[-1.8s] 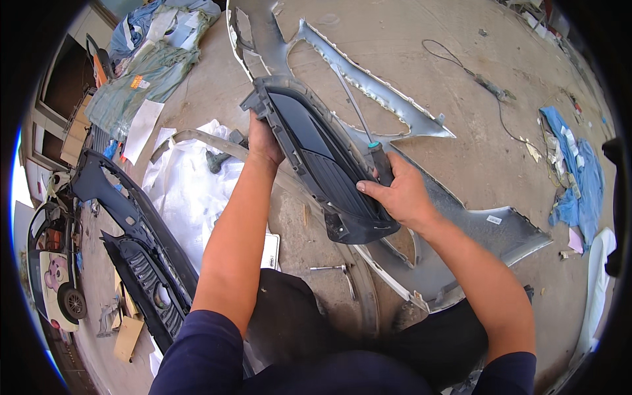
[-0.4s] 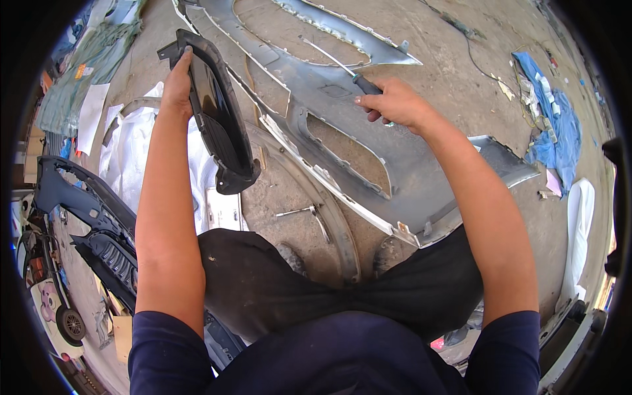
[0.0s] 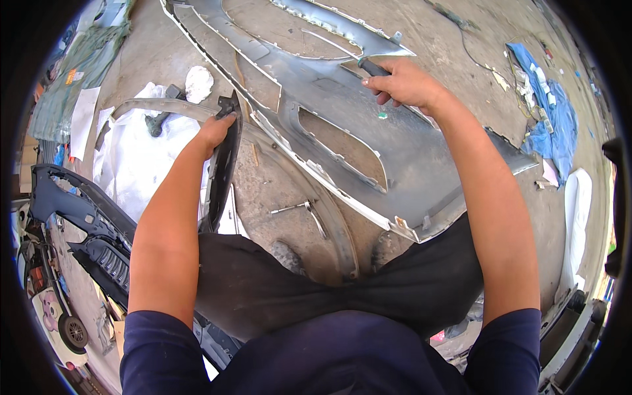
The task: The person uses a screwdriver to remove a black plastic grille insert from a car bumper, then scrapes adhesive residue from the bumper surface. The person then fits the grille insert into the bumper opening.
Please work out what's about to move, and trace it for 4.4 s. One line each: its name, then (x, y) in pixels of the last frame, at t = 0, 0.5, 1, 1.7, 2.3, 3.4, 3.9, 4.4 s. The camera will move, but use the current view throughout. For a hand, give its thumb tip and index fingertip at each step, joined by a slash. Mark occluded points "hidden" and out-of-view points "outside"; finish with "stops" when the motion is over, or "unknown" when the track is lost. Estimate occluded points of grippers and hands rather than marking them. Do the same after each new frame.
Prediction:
black plastic grille insert: (225, 163) (249, 168) (273, 187) (261, 179) stops
long screwdriver with dark handle: (358, 59) (347, 62) (349, 81) (413, 166) (422, 189) (390, 181) (379, 169) (383, 179)
grey and white car bumper: (311, 81) (311, 81) (311, 81) (322, 94) (315, 91) stops
left hand: (234, 113)/(231, 124) (238, 112)/(237, 124) (265, 146)/(249, 156) (292, 158)/(318, 139) (301, 150)/(322, 143) (322, 161)/(331, 160) (328, 163)/(331, 165) (330, 162)/(336, 162)
right hand: (363, 83)/(371, 87) (356, 86)/(366, 88) (363, 101)/(376, 98) (445, 178)/(423, 161) (452, 200)/(432, 186) (409, 187)/(398, 177) (391, 172)/(386, 166) (393, 182)/(387, 169)

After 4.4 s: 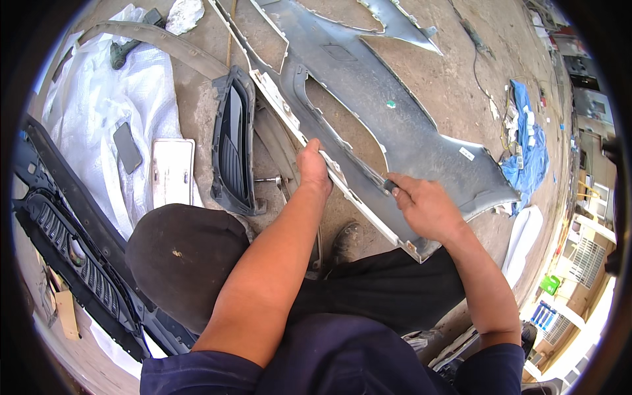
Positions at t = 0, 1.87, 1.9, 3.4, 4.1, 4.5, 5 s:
long screwdriver with dark handle: (386, 184) (351, 148) (351, 149) (337, 91) (332, 88) stops
grey and white car bumper: (340, 67) (331, 64) (330, 64) (333, 60) (328, 59) (329, 56) (333, 58)
left hand: (319, 141)/(326, 143) (329, 146)/(326, 139) (329, 146)/(327, 139) (331, 147)/(330, 138) (332, 150)/(326, 139) (320, 129)/(302, 118) (311, 138)/(301, 127)
right hand: (398, 191)/(392, 174) (358, 155)/(357, 142) (358, 156)/(357, 143) (351, 104)/(342, 88) (349, 101)/(338, 87) (352, 92)/(348, 91) (348, 99)/(340, 91)

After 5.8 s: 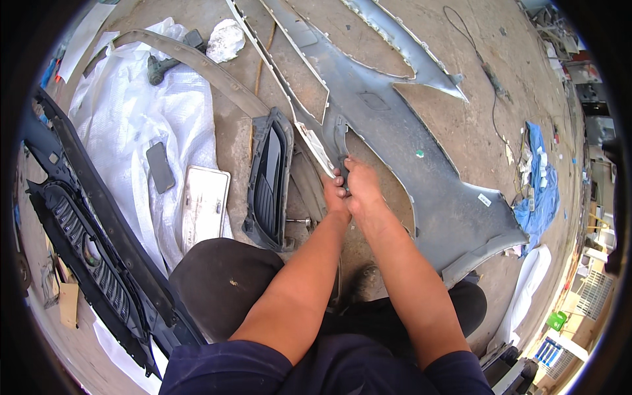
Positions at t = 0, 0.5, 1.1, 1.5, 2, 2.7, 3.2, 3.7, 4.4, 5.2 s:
long screwdriver with dark handle: (344, 166) (343, 162) (359, 158) (354, 155) (355, 156) (362, 157) (383, 187) (384, 201) (390, 194) (381, 184)
left hand: (326, 170)/(335, 172) (323, 170)/(336, 163) (347, 183)/(336, 171) (347, 177)/(338, 169) (350, 177)/(338, 169) (348, 178)/(338, 166) (345, 181)/(335, 170) (345, 182)/(337, 169) (347, 181)/(338, 171) (351, 176)/(344, 166)
right hand: (346, 161)/(342, 156) (347, 156)/(341, 152) (364, 152)/(359, 153) (352, 165)/(354, 160) (350, 158)/(349, 151) (365, 168)/(365, 156) (394, 197)/(387, 180) (389, 206)/(386, 192) (400, 191)/(390, 189) (392, 190)/(387, 172)

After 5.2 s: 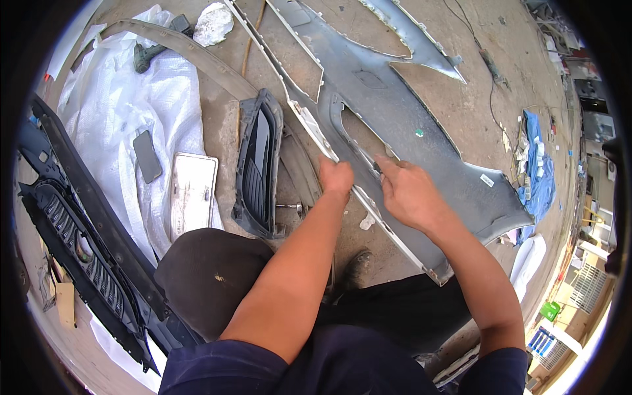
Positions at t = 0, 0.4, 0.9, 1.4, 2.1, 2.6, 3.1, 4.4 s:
long screwdriver with dark handle: (376, 166) (386, 183) (384, 180) (383, 181) (371, 174) (377, 173) (373, 175) (416, 217)
right hand: (387, 173)/(382, 154) (394, 194)/(390, 177) (391, 191)/(387, 173) (388, 192)/(386, 174) (378, 186)/(377, 171) (381, 184)/(378, 161) (376, 194)/(375, 172) (423, 224)/(418, 207)

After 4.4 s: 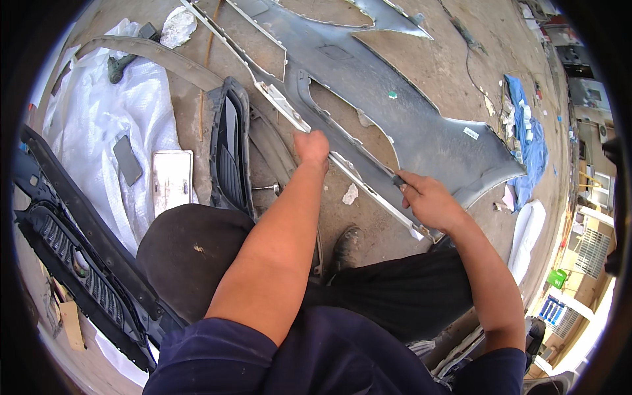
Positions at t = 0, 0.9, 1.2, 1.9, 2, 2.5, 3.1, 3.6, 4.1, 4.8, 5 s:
long screwdriver with dark handle: (397, 181) (394, 177) (389, 177) (378, 170) (384, 174) (425, 202) (436, 212) (433, 205) (436, 195) (449, 213) (450, 212)
grey and white car bumper: (338, 65) (335, 68) (338, 69) (332, 65) (341, 70) (335, 66) (343, 70) (342, 71) (348, 75) stops
left hand: (318, 134)/(311, 129) (321, 136)/(311, 132) (321, 136)/(311, 133) (315, 135)/(309, 130) (320, 137)/(313, 132) (309, 133)/(317, 129) (320, 132)/(314, 129) (324, 137)/(317, 133) (332, 141)/(324, 132) stops
right hand: (405, 187)/(398, 172) (399, 175)/(390, 181) (396, 186)/(391, 179) (393, 191)/(388, 173) (396, 190)/(392, 175) (440, 210)/(432, 199) (449, 214)/(434, 210) (442, 212)/(433, 198) (447, 204)/(438, 187) (459, 223)/(453, 205) (459, 220)/(453, 206)

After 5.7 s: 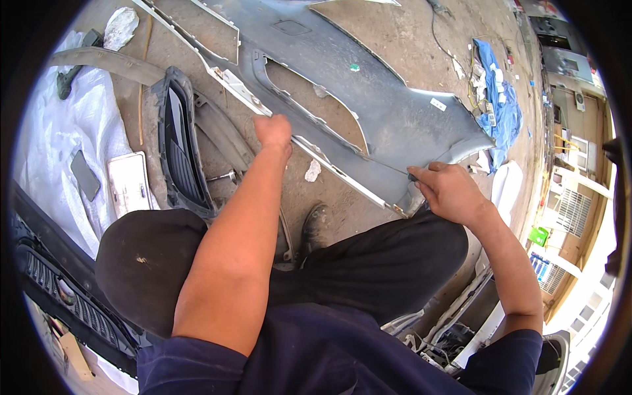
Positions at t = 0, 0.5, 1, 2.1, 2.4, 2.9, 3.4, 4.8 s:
long screwdriver with dark handle: (411, 177) (412, 180) (387, 180) (365, 167) (366, 166) (385, 168) (383, 166) (345, 133)
right hand: (423, 183)/(414, 170) (424, 188)/(416, 178) (402, 204)/(396, 183) (385, 199)/(383, 197) (384, 195)/(379, 183) (414, 187)/(395, 169) (412, 185)/(391, 166) (371, 145)/(357, 134)

